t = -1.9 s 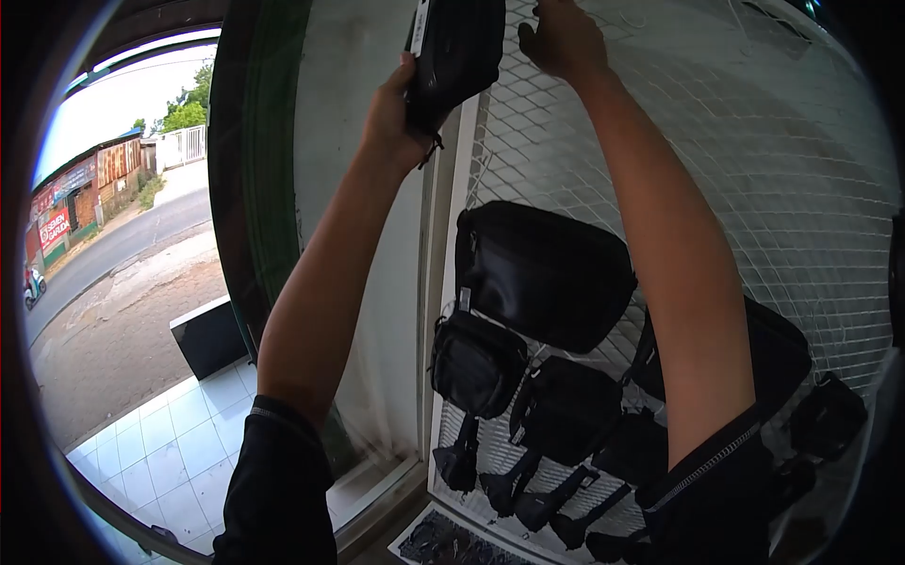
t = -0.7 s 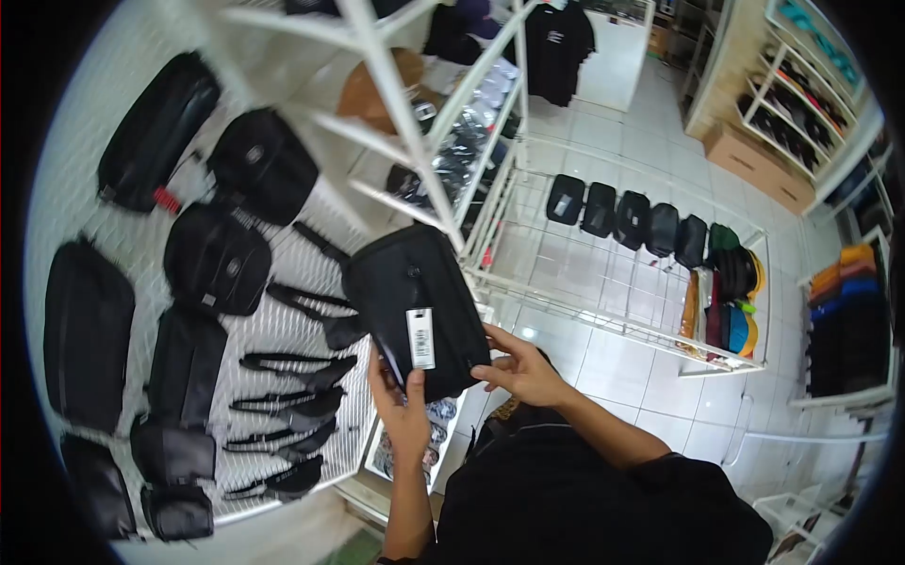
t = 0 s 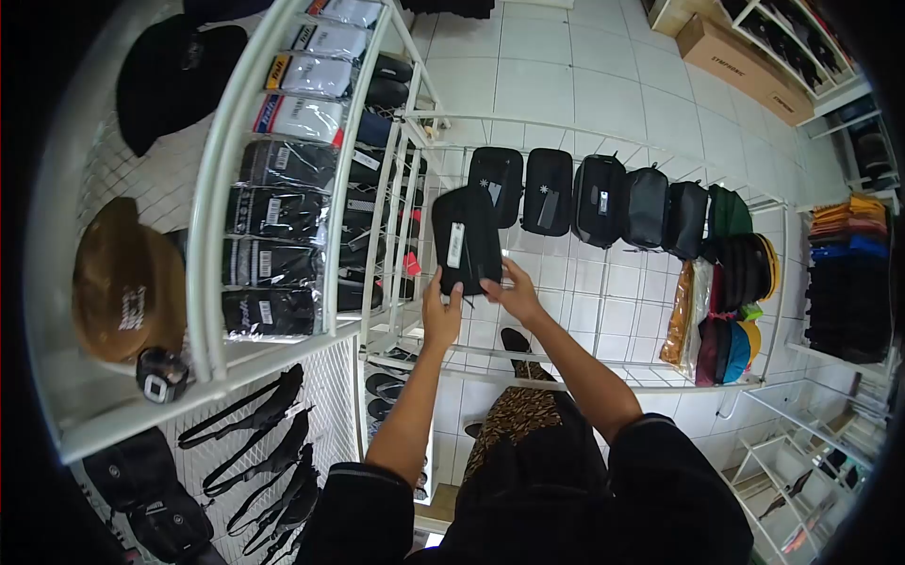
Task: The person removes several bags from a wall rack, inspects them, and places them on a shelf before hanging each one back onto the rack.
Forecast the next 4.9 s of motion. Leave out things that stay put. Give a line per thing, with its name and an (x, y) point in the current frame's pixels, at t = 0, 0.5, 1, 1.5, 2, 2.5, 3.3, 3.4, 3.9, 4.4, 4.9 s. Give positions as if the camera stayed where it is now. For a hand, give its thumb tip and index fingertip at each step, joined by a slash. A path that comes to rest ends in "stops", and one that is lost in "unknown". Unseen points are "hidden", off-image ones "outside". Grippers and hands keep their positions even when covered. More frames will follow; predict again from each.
black pouch with white barcode tag: (467, 240) (439, 184) stops
left hand: (458, 284)/(438, 267) (438, 233)/(426, 215) (443, 296)/(433, 282) (351, 438)/(339, 417) outside unknown
right hand: (481, 283)/(489, 258) (444, 208)/(453, 199) (453, 277)/(459, 268) (375, 408)/(371, 387) outside unknown

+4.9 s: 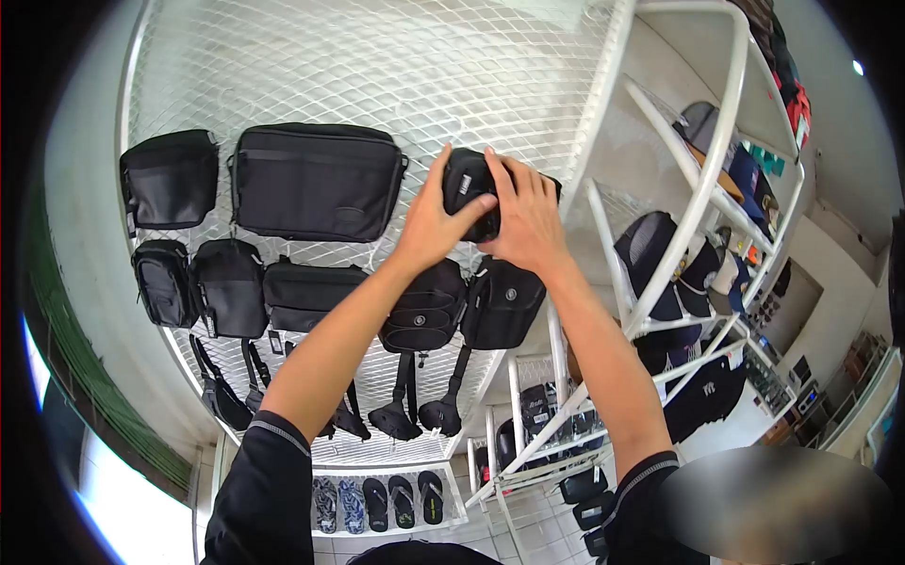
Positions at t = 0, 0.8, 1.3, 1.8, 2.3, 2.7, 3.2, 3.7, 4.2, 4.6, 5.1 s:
long black pouch with red tag: (495, 195) (472, 172) (473, 155) (478, 409) (530, 555) (578, 551) (554, 509) (536, 494) stops
left hand: (490, 202)/(448, 148) (446, 150)/(421, 149) (435, 140)/(415, 135) (444, 374)/(440, 343) (532, 504)/(533, 507) (568, 553)/(557, 540) (545, 507)/(547, 492) (529, 514)/(526, 499) (529, 521)/(524, 507) (444, 487)/(441, 468) (328, 234)/(330, 193)
right hand: (485, 237)/(491, 151) (569, 182)/(553, 189) (578, 189)/(576, 190) (560, 422)/(566, 392) outside/(548, 564) outside (544, 517)/(543, 519) (528, 501)/(532, 508) (525, 524)/(528, 523) (483, 498)/(486, 488) (401, 265)/(404, 246)

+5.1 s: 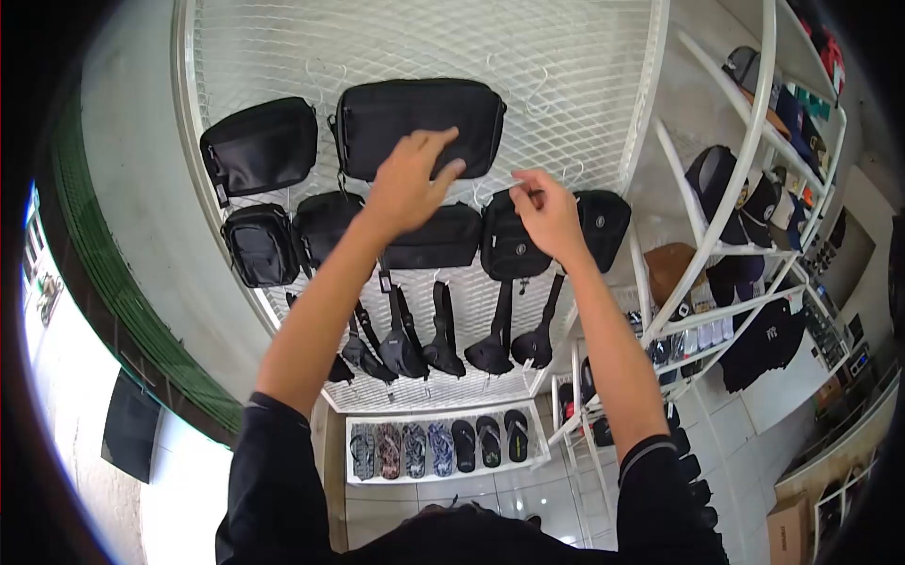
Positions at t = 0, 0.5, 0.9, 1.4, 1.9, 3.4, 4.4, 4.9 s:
large black rectangular bag: (419, 129) (417, 130) (407, 115) (409, 102) (413, 121) (501, 118) (637, 469) (651, 466)
left hand: (457, 165)/(453, 132) (428, 98)/(417, 75) (392, 60)/(392, 63) (378, 46)/(380, 48) (390, 52)/(387, 56) (365, 147)/(352, 125) (641, 451)/(633, 446) (640, 464)/(639, 451)
right hand: (516, 191)/(516, 175) (504, 117)/(504, 100) (498, 97)/(515, 98) (502, 71)/(525, 94) (456, 117)/(483, 96) (592, 127)/(595, 127) (654, 489)/(654, 486) (654, 476)/(659, 476)

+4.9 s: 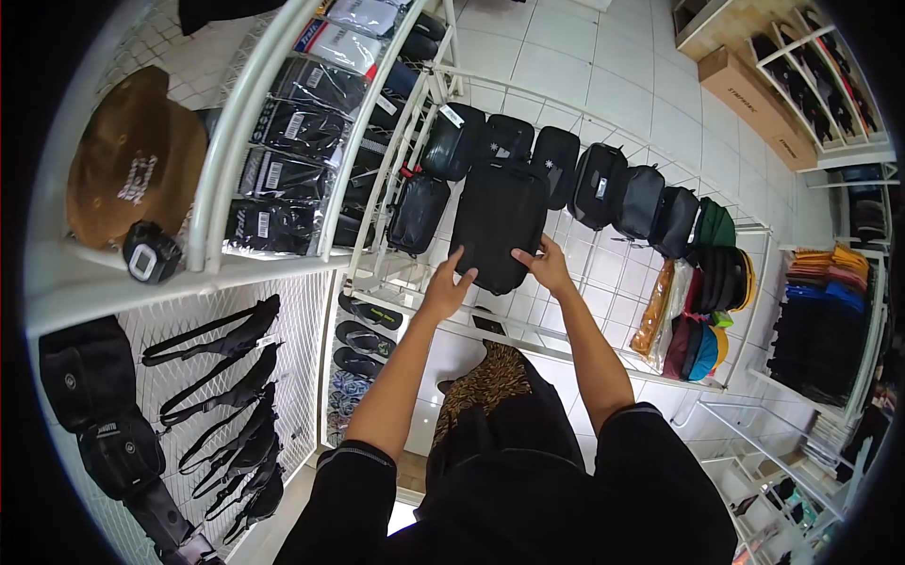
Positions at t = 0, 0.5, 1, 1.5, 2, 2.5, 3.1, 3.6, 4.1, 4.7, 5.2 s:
large black rectangular bag: (499, 226) (468, 243) (468, 245) (472, 231) stops
left hand: (474, 271)/(459, 246) (473, 293)/(459, 274) (459, 305)/(446, 283) (394, 373)/(379, 349) (248, 513)/(233, 504) unknown
right hand: (513, 252)/(522, 233) (481, 262)/(487, 254) (489, 258)/(497, 252) (459, 265)/(471, 247) (256, 505)/(246, 497) unknown

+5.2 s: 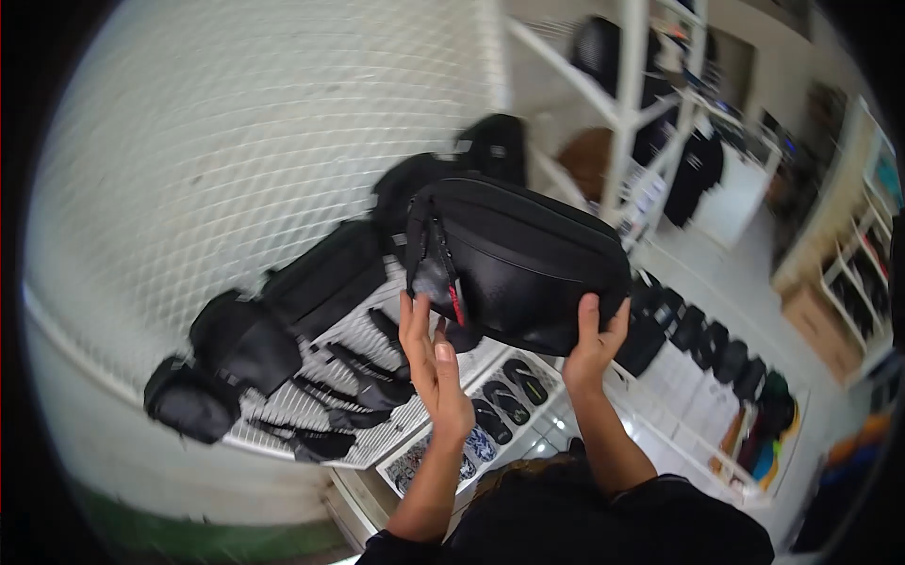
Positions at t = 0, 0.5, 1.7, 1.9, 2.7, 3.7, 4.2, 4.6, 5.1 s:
glossy black leather pouch: (516, 266) (672, 303) (666, 369) stops
small square black bag: (191, 398) (191, 398) (191, 398) (191, 398) (191, 398) (194, 406) (182, 410) (178, 414) (186, 406)
left hand: (438, 342)/(410, 297) (665, 326)/(641, 296) (652, 368)/(638, 362) (660, 365)/(650, 362) (518, 358)/(516, 348) (170, 394)/(153, 373) (148, 396)/(144, 386) (131, 402)/(125, 392) (135, 419)/(129, 403)
right hand: (589, 295)/(607, 270) (702, 335)/(710, 317) (675, 368)/(677, 377) (671, 371)/(677, 382) (569, 357)/(568, 343) (186, 367)/(173, 358) (188, 370)/(180, 359) (180, 388)/(166, 364) (166, 397)/(156, 357)

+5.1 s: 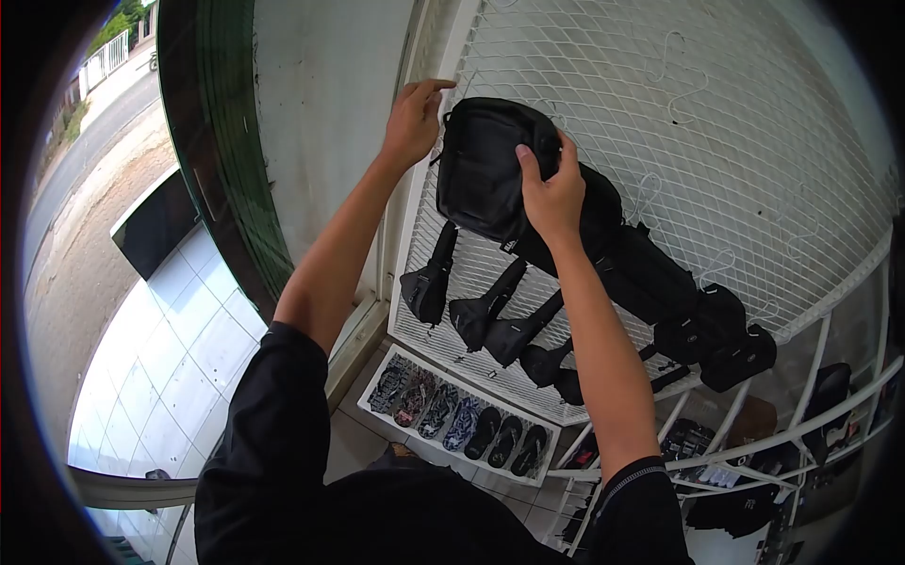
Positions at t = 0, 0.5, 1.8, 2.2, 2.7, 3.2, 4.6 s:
small square black bag: (496, 168) (543, 150) outside outside outside outside hidden
left hand: (436, 94)/(450, 85) (448, 126)/(464, 114) (646, 560)/(641, 546) outside outside outside (604, 205)/(617, 185)
right hand: (523, 149)/(551, 129) (581, 145)/(609, 127) outside outside outside outside (631, 233)/(633, 219)

